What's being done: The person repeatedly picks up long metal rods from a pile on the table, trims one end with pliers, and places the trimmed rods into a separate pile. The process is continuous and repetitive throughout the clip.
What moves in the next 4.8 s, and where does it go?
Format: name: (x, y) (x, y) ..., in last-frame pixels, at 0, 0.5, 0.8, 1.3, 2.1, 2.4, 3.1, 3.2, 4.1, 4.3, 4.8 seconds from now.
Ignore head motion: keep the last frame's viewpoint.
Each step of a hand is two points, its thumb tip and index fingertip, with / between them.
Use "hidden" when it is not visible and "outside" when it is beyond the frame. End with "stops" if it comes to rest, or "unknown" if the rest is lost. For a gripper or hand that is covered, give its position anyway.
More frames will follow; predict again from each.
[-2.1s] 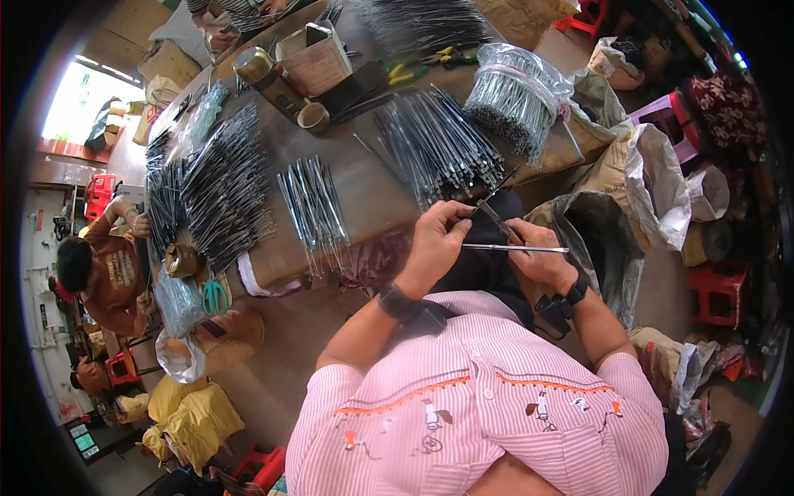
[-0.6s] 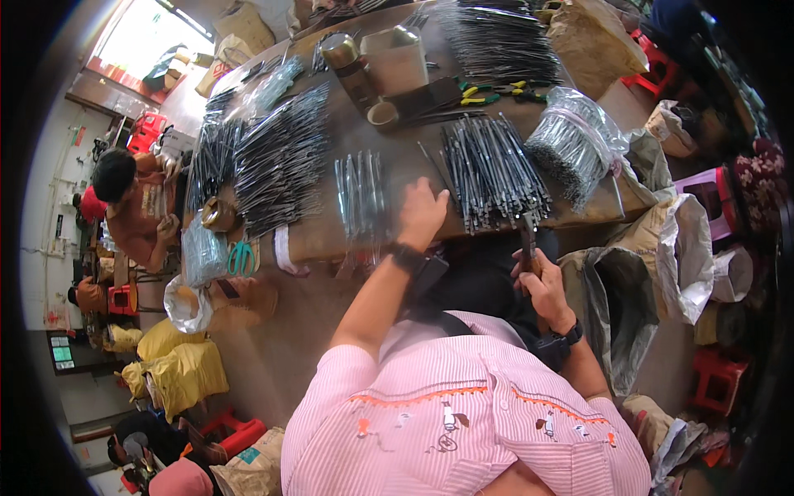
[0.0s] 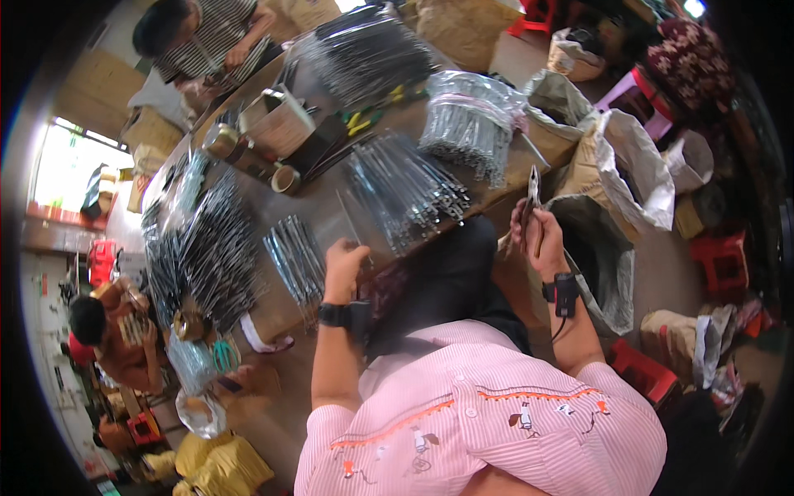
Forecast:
brown-handled pliers: (531, 208) (516, 168) (539, 175) (528, 178) (495, 211) (481, 225) (468, 219) (468, 218) (482, 242) (474, 253) (467, 253)
flat metal rod: (349, 221) (360, 229) (353, 244) (354, 241) (401, 238) (393, 232) (414, 243) (416, 244) (474, 265) (482, 280) (479, 277)
thin metal wire rod: hidden hidden (513, 164) (515, 167) (474, 223) (449, 237) (437, 270) (439, 269) (445, 234) (451, 229) (444, 230)
left hand: (365, 247)/(362, 245) (363, 254)/(364, 255) (356, 269)/(357, 268) (361, 275)/(363, 272) (414, 275)/(412, 264) (425, 270)/(419, 260) (436, 287)/(436, 271) (437, 290)/(439, 272) (432, 262)/(435, 252) (428, 260)/(433, 248) (422, 259)/(427, 246)
right hand: (535, 215)/(520, 210) (505, 185)/(510, 180) (519, 181)/(522, 176) (521, 169)/(513, 166) (476, 215)/(477, 204) (453, 232)/(457, 224) (452, 231)/(447, 218) (449, 234)/(444, 223) (483, 243)/(461, 249) (480, 291)/(458, 262) (483, 278)/(453, 239)

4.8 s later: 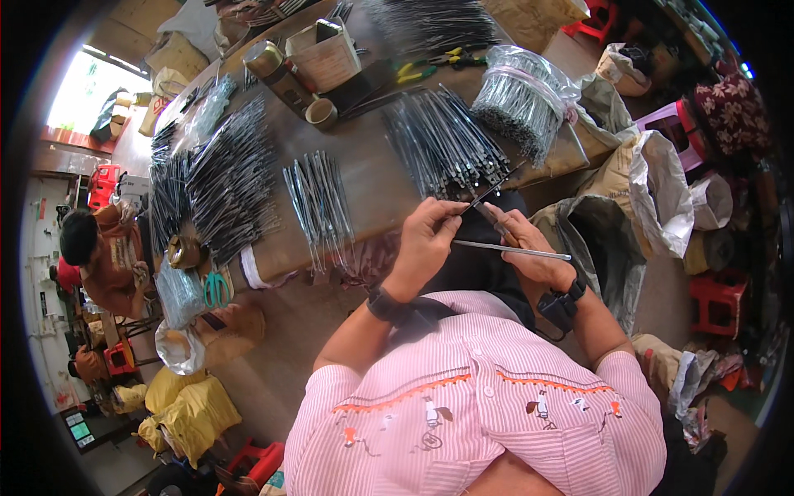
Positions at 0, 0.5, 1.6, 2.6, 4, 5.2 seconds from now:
brown-handled pliers: (499, 224) (488, 223) (483, 219) (496, 221) (556, 201) (562, 131)
flat metal rod: (511, 249) (506, 241) (502, 239) (347, 192) (353, 185) (353, 185)
flat metal rod: hidden hidden hidden hidden (412, 170) (451, 204)
left hand: (457, 218)/(465, 207) (454, 219)/(462, 208) (448, 219)/(455, 206) (345, 217)/(343, 203) (418, 198)/(420, 192) (458, 245)/(460, 227)
right hand: (509, 253)/(488, 207) (504, 246)/(490, 218) (501, 245)/(485, 217) (521, 243)/(471, 234) (562, 208)/(546, 200) (562, 145)/(565, 137)

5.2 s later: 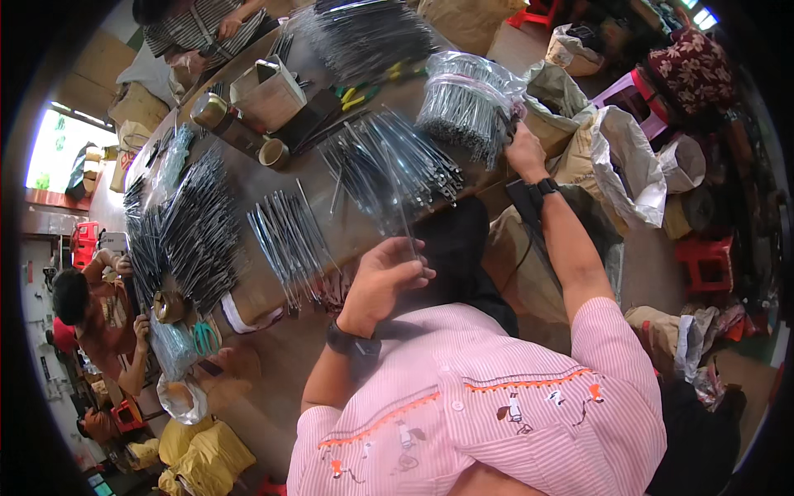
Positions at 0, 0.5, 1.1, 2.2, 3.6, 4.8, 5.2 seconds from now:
brown-handled pliers: (514, 126) (521, 181) (487, 207) (464, 202) (466, 242) (453, 249) (428, 246)
flat metal rod: (406, 226) (411, 214) (374, 208) (401, 236) (429, 348) (408, 337) (387, 259)
thin metal wire rod: hidden (505, 170) (450, 221) (432, 239) (445, 226) (427, 239) (401, 233)
left hand: (418, 265)/(419, 247) (413, 253)/(413, 238) (421, 253)/(417, 241) (406, 241)/(415, 248) (425, 252)/(433, 236) (392, 291)/(402, 260) (385, 279)/(383, 264)
right hand: (516, 141)/(517, 133) (506, 174)/(504, 176) (458, 213)/(460, 208) (437, 218)/(441, 207) (481, 270)/(461, 240) (468, 266)/(464, 251) (446, 265)/(439, 250)

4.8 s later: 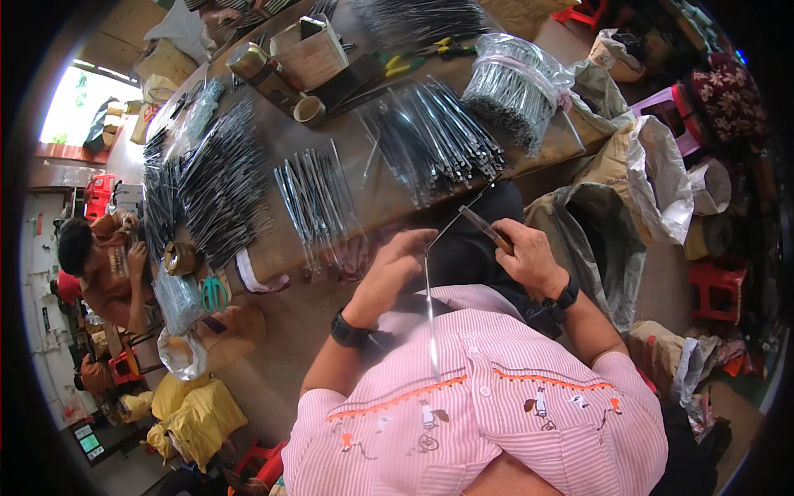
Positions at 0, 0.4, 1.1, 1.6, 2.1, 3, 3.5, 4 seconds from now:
brown-handled pliers: (486, 229) (461, 222) (475, 212) (509, 204) (557, 175) (565, 145) (549, 125) (561, 158)
flat metal rod: (431, 312) (419, 229) hidden hidden hidden hidden hidden hidden
thin metal wire rod: (462, 215) (437, 205) hidden hidden hidden hidden hidden hidden
flat metal rod: (373, 151) (373, 151) (373, 151) (374, 168) (358, 179) (396, 180) (404, 185) (392, 190)
left hand: (421, 263)/(434, 233) (415, 250)/(414, 235) (344, 219)/(327, 209) (373, 185)/(375, 183) (339, 208)/(341, 197) (383, 221)/(390, 214) (390, 221)/(398, 217) (383, 231)/(387, 227)
right hand: (499, 249)/(496, 232) (477, 244)/(471, 228) (479, 239)/(469, 227) (504, 235)/(502, 228) (560, 175)/(548, 166) (544, 149)/(548, 148) (535, 134)/(544, 127) (551, 148)/(549, 148)

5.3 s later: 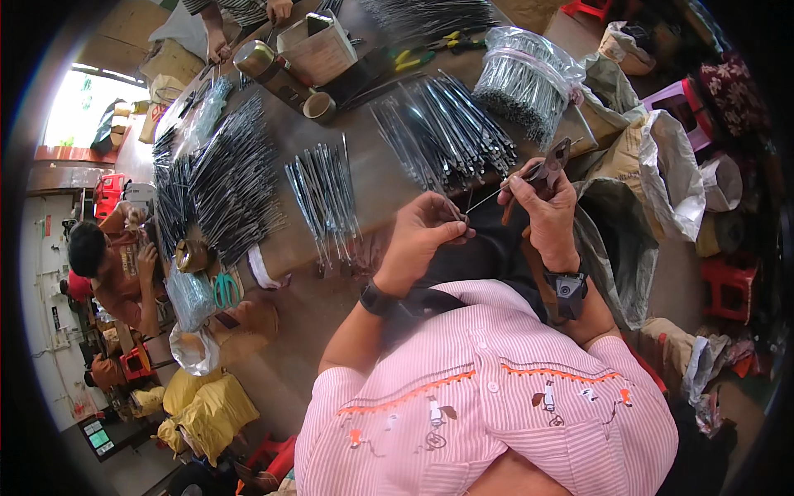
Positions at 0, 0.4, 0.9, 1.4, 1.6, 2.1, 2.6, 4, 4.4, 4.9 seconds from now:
brown-handled pliers: (543, 177) (521, 179) (524, 188) (530, 190) (527, 188) (516, 189) (531, 203) (487, 201) (491, 198) (488, 204)
flat metal rod: (428, 177) (427, 175) (457, 184) (460, 189) (470, 198) (456, 216) (516, 240) (443, 192) hidden hidden
thin metal wire rod: (496, 192) (488, 189) (479, 225) (483, 228) (485, 228) (489, 211) (490, 191) (460, 171) hidden hidden
left hand: (461, 223)/(456, 212) (462, 222)/(457, 209) (474, 246)/(479, 230) (477, 248)/(483, 232) (481, 249)/(484, 232) (476, 216)/(474, 221) (466, 217)/(474, 204) (434, 218)/(428, 202) (325, 220)/(321, 223) (412, 162)/(392, 157)
right hand: (515, 180)/(519, 171) (493, 187)/(496, 172) (503, 194)/(502, 184) (510, 191)/(507, 182) (506, 195)/(503, 185) (492, 206)/(494, 188) (531, 234)/(508, 207) (496, 224)/(488, 208) (495, 222)/(481, 208) (490, 230)/(476, 218)

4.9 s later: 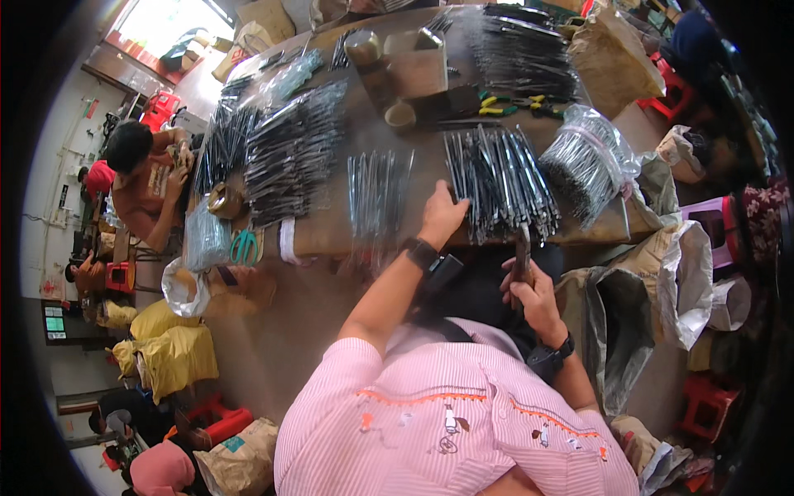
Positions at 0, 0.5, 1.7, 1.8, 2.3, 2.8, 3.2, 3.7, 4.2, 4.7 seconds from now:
brown-handled pliers: (521, 260) (550, 274) (605, 229) (615, 231) (608, 219) (576, 255) (561, 254) (547, 265) (555, 253) (555, 249)
flat metal rod: hidden (451, 182) (472, 223) (469, 222) (484, 207) (495, 227) (487, 212) (480, 220) (495, 245) (488, 266)
thin metal wire rod: hidden hidden hidden (607, 210) (608, 213) (567, 228) (537, 250) (545, 256) (519, 263) (516, 269)
left hand: (465, 200)/(448, 188) (452, 210)/(454, 214) (466, 259)/(469, 245) (462, 260)/(465, 246) (465, 259)/(473, 246) (485, 266)/(490, 256) (498, 271)/(497, 260) (498, 272)/(496, 263) (496, 295)/(500, 279) (499, 258)/(507, 269)
right hand: (515, 284)/(507, 269) (545, 282)/(539, 270) (596, 217)/(591, 222) (606, 220)/(599, 224) (612, 202)/(607, 202) (561, 243)/(561, 239) (534, 250)/(539, 248) (517, 263)/(522, 258) (534, 250)/(535, 235) (527, 253)/(530, 244)

